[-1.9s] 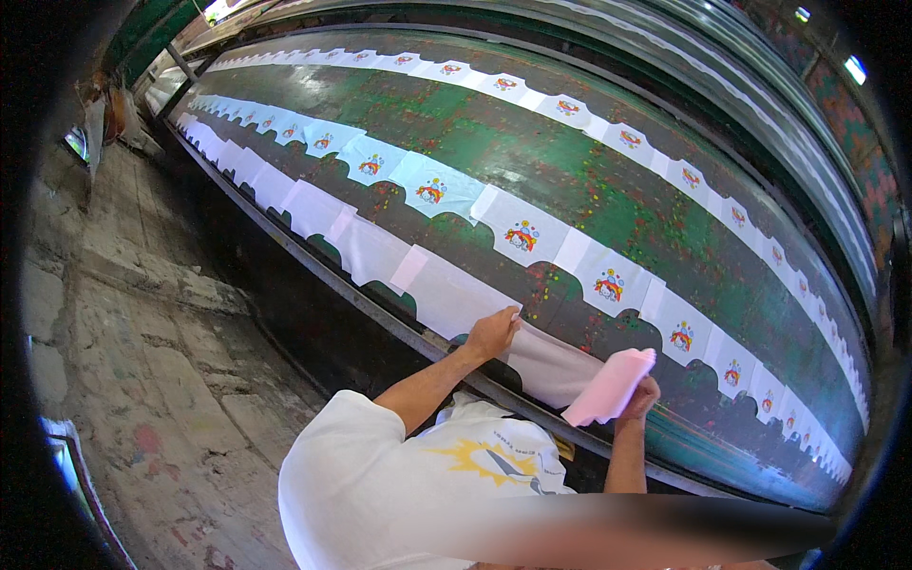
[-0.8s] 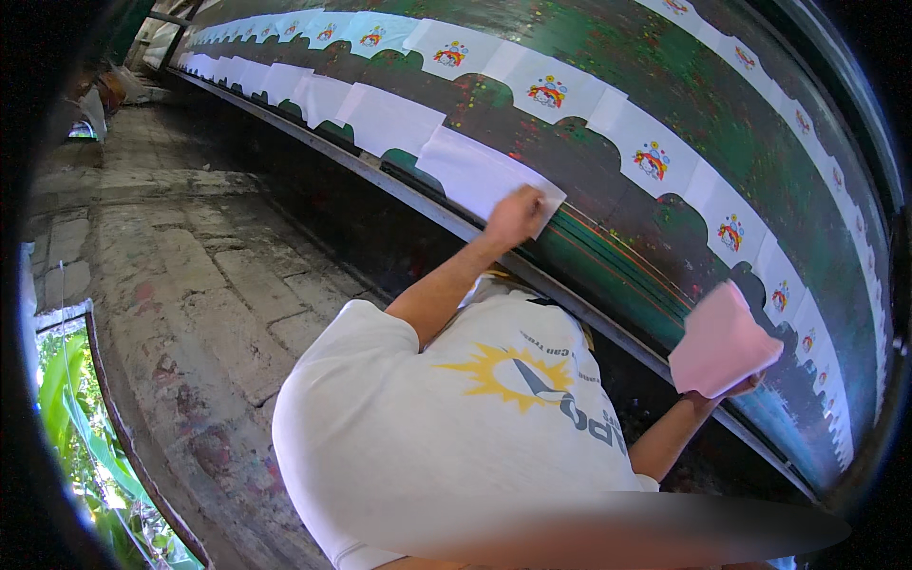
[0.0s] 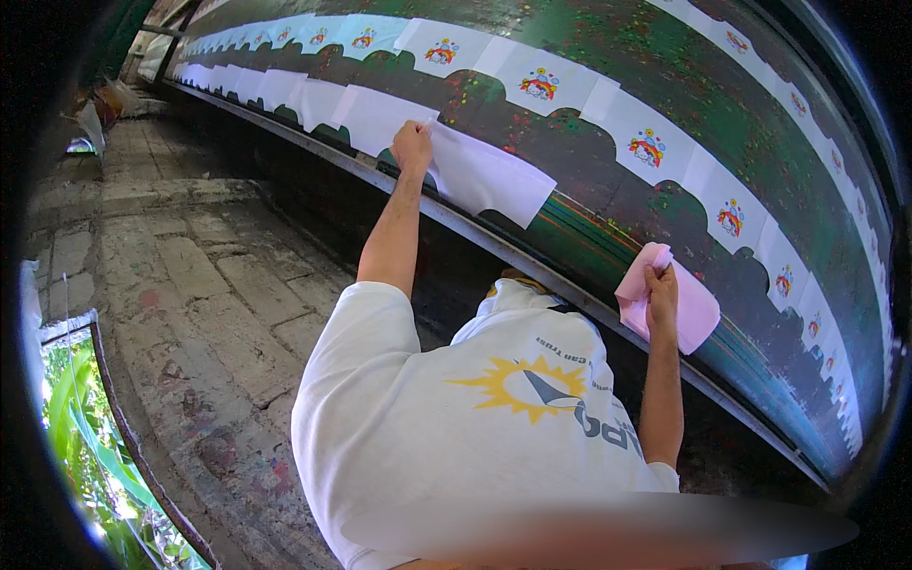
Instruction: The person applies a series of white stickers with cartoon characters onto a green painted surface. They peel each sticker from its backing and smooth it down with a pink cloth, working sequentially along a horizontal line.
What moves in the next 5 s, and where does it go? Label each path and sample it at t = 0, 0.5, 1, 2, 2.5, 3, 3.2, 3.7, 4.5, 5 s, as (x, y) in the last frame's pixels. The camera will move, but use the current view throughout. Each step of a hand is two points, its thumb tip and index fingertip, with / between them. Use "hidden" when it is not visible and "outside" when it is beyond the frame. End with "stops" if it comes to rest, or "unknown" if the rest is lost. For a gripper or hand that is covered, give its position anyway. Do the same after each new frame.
stack of pink fabric pieces: (670, 299) (648, 271) (636, 263) (634, 268) (643, 273) (672, 287) (688, 301) (720, 337) stops
pale pink fabric piece: hidden hidden hidden (572, 223) (586, 242) (529, 178) (484, 152) (542, 194) (586, 224) (586, 224)
left hand: (429, 129)/(420, 130) (464, 135)/(462, 127) (595, 248)/(591, 229) (571, 202)/(563, 193) (574, 214)/(573, 211) (486, 127)/(494, 118) (472, 108)/(479, 95) (608, 212)/(622, 203) (685, 323)/(686, 307) (679, 305)/(681, 283)
right hand: (647, 265)/(651, 254) (632, 237)/(638, 231) (604, 236)/(607, 237) (607, 239)/(608, 235) (635, 258)/(634, 240) (728, 329)/(727, 295) (733, 337)/(733, 305) (764, 379)/(762, 347) (693, 303)/(690, 300) (686, 306)/(689, 298)

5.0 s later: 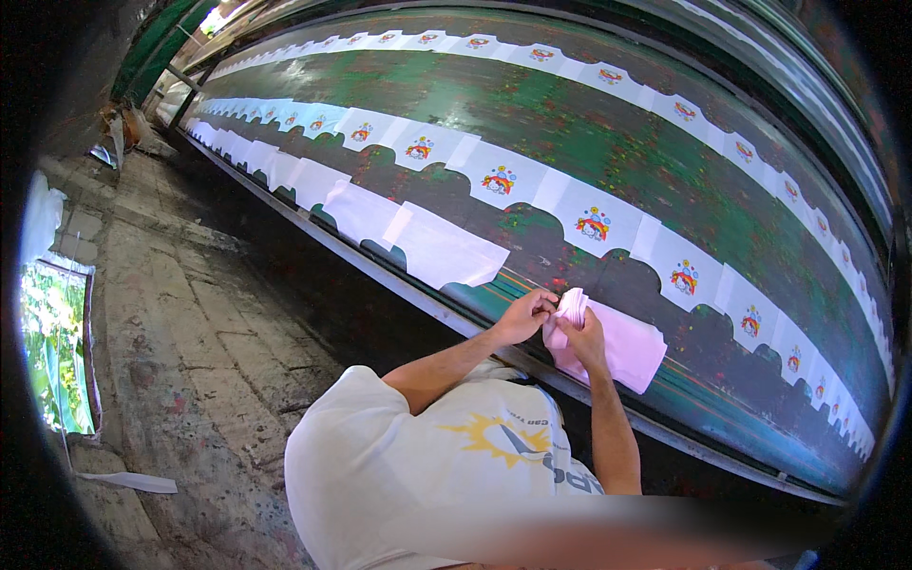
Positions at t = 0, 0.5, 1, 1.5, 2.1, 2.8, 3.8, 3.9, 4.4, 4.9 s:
stack of pink fabric pieces: (610, 342) (611, 341) (619, 346) (635, 357) (709, 409) (699, 401) (702, 403) (704, 403) (718, 394) (725, 397)
pale pink fabric piece: hidden (552, 317) (558, 323) (543, 310) (545, 312) (506, 289) stops
pale pink fabric piece: hidden hidden hidden hidden hidden hidden (637, 372) (643, 374) (561, 290) (568, 308)
left hand: (554, 320)/(555, 300) (555, 301)/(551, 300) (537, 283)/(534, 283) (503, 256)/(498, 257) (496, 253)/(490, 254) (668, 387)/(661, 375) (647, 349)/(639, 348) (651, 347)/(644, 345) (544, 250)/(547, 247) (646, 319)/(639, 315)
right hand: (561, 319)/(567, 314) (567, 319)/(568, 310) (620, 328)/(619, 311) (676, 377)/(672, 351) (753, 432)/(756, 412) (675, 377)/(671, 377) (696, 384)/(691, 368) (707, 387)/(699, 369) (757, 410)/(755, 392) (767, 414)/(763, 393)

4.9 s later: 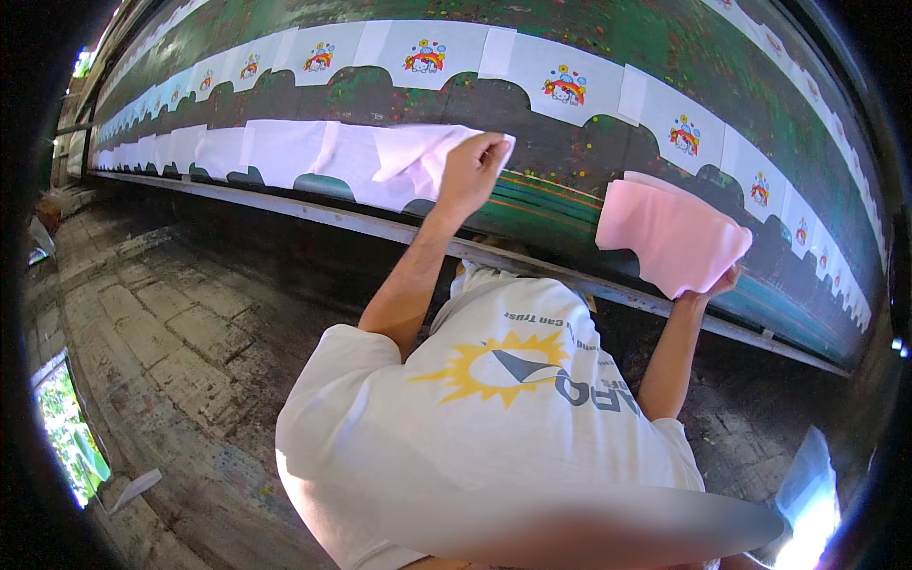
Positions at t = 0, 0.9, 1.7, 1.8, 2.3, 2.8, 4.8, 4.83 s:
stack of pink fabric pieces: (670, 234) (723, 270) (720, 271) (722, 270) (724, 266) (749, 280) (774, 293) (773, 293)
pale pink fabric piece: (425, 157) (545, 196) stops
left hand: (510, 145)/(503, 142) (641, 215)/(633, 210) (656, 227)/(650, 225) (650, 224)/(644, 222) (614, 202)/(611, 197) (580, 187)/(575, 178) (731, 239)/(727, 242) (730, 238)/(727, 239)
right hand: (730, 259)/(722, 230) (700, 257)/(696, 251) (697, 260)/(692, 253) (708, 253)/(704, 243) (757, 270)/(750, 250) (791, 301)/(786, 275) (790, 296)/(786, 282) (793, 298)/(789, 283)

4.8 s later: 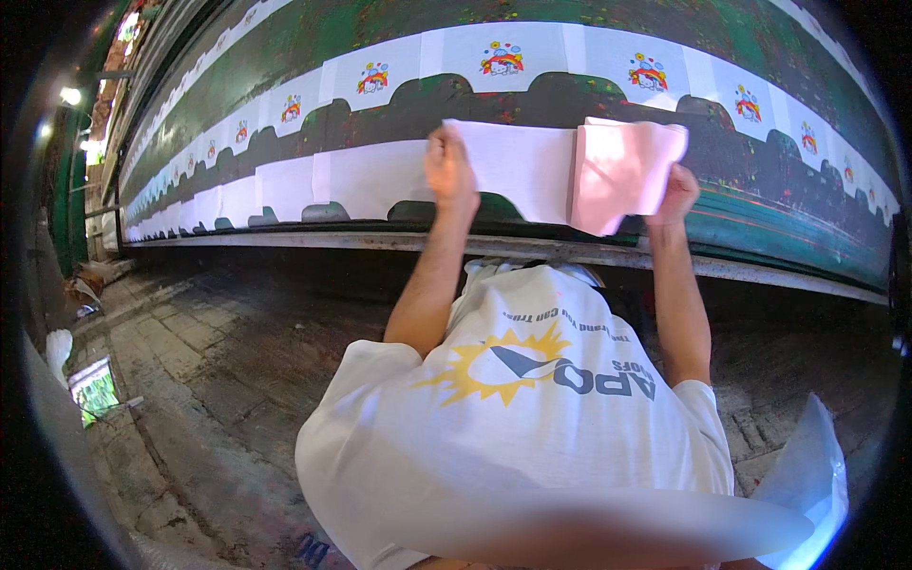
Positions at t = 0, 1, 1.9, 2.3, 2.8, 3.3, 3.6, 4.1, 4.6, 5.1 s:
stack of pink fabric pieces: (624, 172) (678, 177) (729, 202) (731, 201) (738, 204) (741, 195) (785, 220) (810, 232) stops
pale pink fabric piece: (516, 168) (434, 162) (503, 164) stops
pale pink fabric piece: hidden hidden hidden (671, 191) (671, 187) (646, 188) (653, 189) (668, 183) stops
left hand: (447, 129)/(457, 133) (524, 130)/(525, 126) (678, 198)/(665, 185) (669, 192)/(663, 182) (648, 159)/(642, 161) (581, 141)/(572, 140) (566, 145)/(559, 142) (717, 187)/(713, 176) (778, 222)/(773, 211) (773, 221)/(766, 206)
right hand: (674, 167)/(654, 147) (759, 193)/(743, 162) (679, 187)/(684, 187) (680, 193)/(676, 180) (710, 187)/(701, 169) (789, 195)/(772, 166) (843, 240)/(833, 214) (793, 223)/(790, 218) (782, 219)/(775, 216) (780, 220)/(773, 208)

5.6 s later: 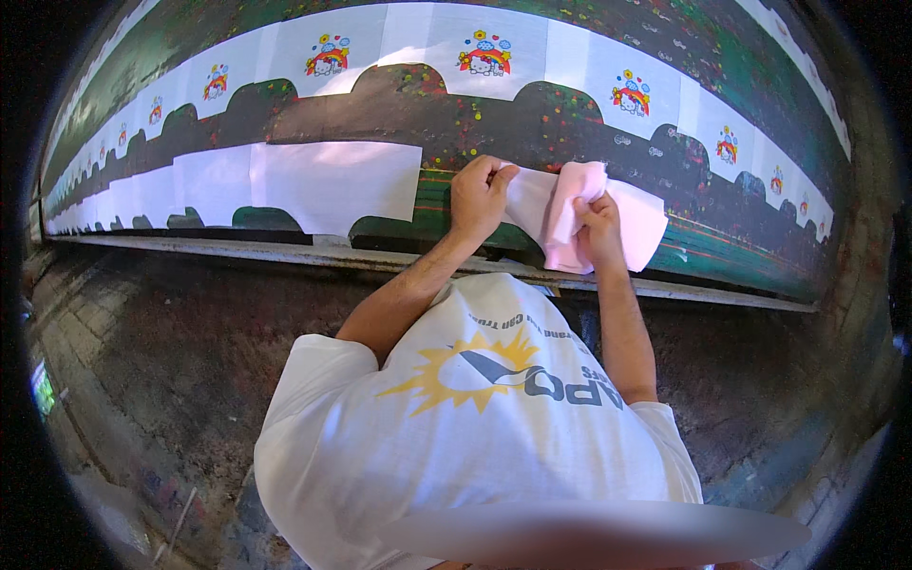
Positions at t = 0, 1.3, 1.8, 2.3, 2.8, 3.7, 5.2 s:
stack of pink fabric pieces: (606, 218) (710, 248) (745, 251) (708, 238) (705, 234) (804, 289) (755, 253)
pale pink fabric piece: (530, 202) (422, 180) (497, 190) stops
left hand: (514, 167)/(506, 170) (518, 156)/(516, 151) (597, 187)/(590, 177) (650, 215)/(643, 212) (643, 196)/(634, 191) (593, 169)/(586, 156) (720, 219)/(717, 223)
right hand: (579, 198)/(576, 181) (764, 269)/(762, 256) (740, 244)/(739, 239) (670, 233)/(673, 232) (722, 231)/(713, 207) (815, 289)/(810, 271) (751, 245)/(744, 227)

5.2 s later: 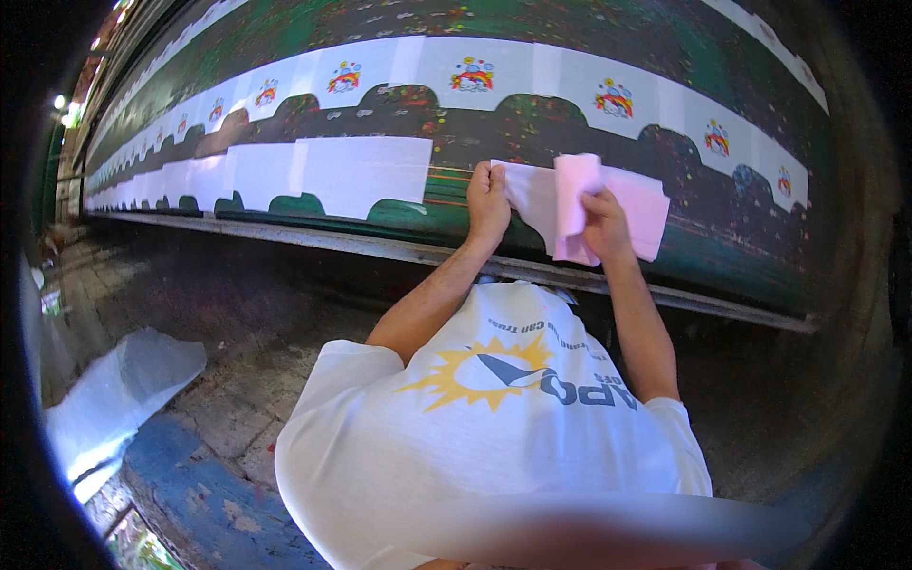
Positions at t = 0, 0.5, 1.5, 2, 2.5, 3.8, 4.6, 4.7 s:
stack of pink fabric pieces: (610, 211) (625, 203) (756, 239) (701, 230) (695, 232) (803, 280) (763, 268) (763, 269)
pale pink fabric piece: (530, 197) (355, 160) (474, 185) (485, 184) stops
pale pink fabric piece: hidden hidden hidden hidden (658, 223) (627, 213) (655, 224) (655, 224)
left hand: (496, 163)/(502, 171) (275, 139)/(294, 133) (564, 166)/(562, 157) (665, 233)/(654, 221) (653, 207)/(643, 196) (544, 168)/(535, 166) (741, 261)/(733, 246) (737, 258)/(729, 241)
right hand: (588, 196)/(580, 177) (696, 238)/(688, 203) (770, 238)/(765, 221) (671, 219)/(663, 218) (667, 225)/(661, 216) (834, 307)/(834, 294) (745, 249)/(732, 245) (743, 252)/(731, 246)

